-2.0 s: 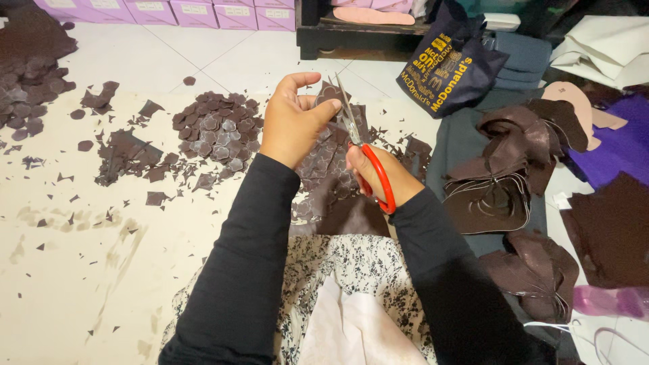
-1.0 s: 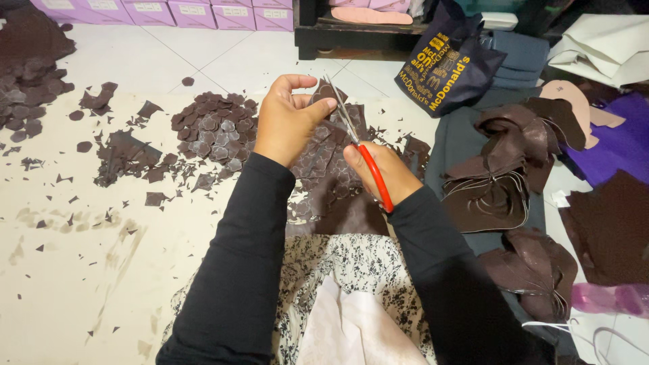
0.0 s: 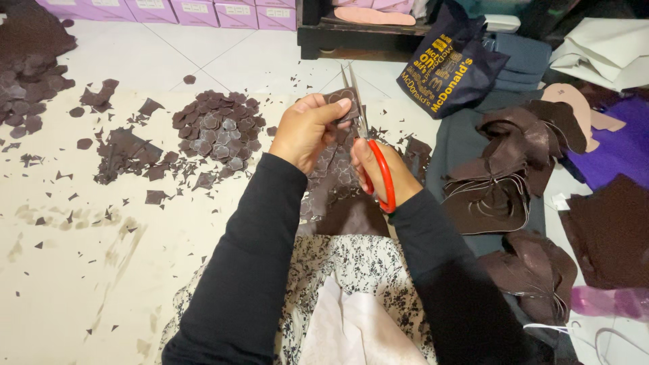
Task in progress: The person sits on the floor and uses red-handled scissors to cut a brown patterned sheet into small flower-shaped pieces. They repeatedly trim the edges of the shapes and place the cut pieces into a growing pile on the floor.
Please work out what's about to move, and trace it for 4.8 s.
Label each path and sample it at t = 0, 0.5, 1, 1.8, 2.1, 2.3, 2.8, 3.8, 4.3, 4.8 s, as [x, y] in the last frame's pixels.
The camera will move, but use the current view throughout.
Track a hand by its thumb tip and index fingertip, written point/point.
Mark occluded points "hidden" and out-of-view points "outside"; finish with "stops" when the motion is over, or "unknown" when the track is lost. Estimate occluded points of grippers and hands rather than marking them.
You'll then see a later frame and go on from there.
small brown flower-patterned piece: [343, 103] [343, 102] [335, 104] [333, 97] [337, 103] [335, 102] [328, 98] stops
left hand: [343, 102]/[333, 109] [344, 99]/[333, 108] [339, 95]/[333, 106] [338, 95]/[336, 95] [337, 98]/[335, 105] [334, 98]/[332, 105] [330, 95]/[329, 98] [333, 98]/[335, 100] [332, 97]/[331, 105] [331, 98]/[331, 105]

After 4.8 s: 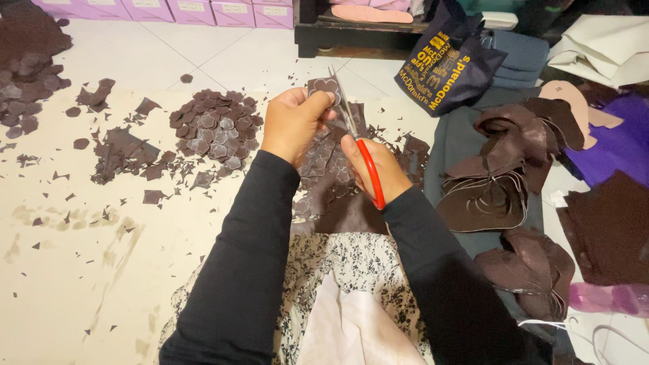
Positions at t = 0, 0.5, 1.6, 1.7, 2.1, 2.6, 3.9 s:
small brown flower-patterned piece: [323, 92] [324, 89] [328, 87] [328, 87] [332, 90] [328, 88] [346, 98]
left hand: [328, 96]/[328, 104] [327, 89]/[330, 95] [330, 94]/[323, 80] [330, 94]/[322, 80] [336, 99]/[328, 83] [330, 94]/[325, 88] [349, 103]/[344, 107]

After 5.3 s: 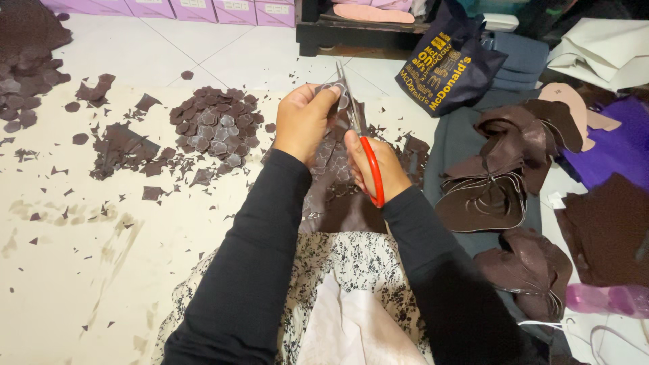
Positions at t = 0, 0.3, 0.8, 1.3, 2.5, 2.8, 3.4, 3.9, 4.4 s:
small brown flower-patterned piece: [334, 96] [329, 97] [329, 100] [321, 99] [323, 90] [321, 88] [329, 85] stops

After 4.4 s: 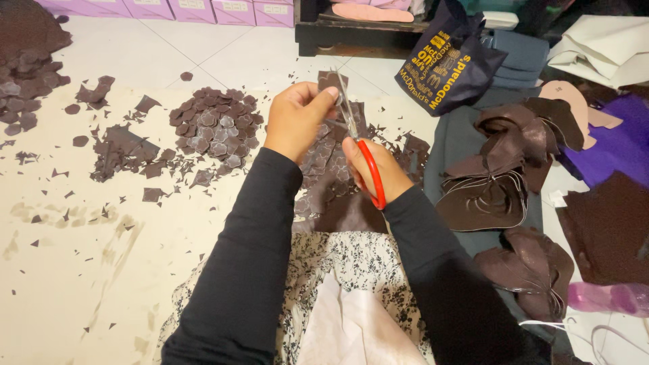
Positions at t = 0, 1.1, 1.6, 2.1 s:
small brown flower-patterned piece: [332, 86] [339, 99] [338, 97] [328, 97]

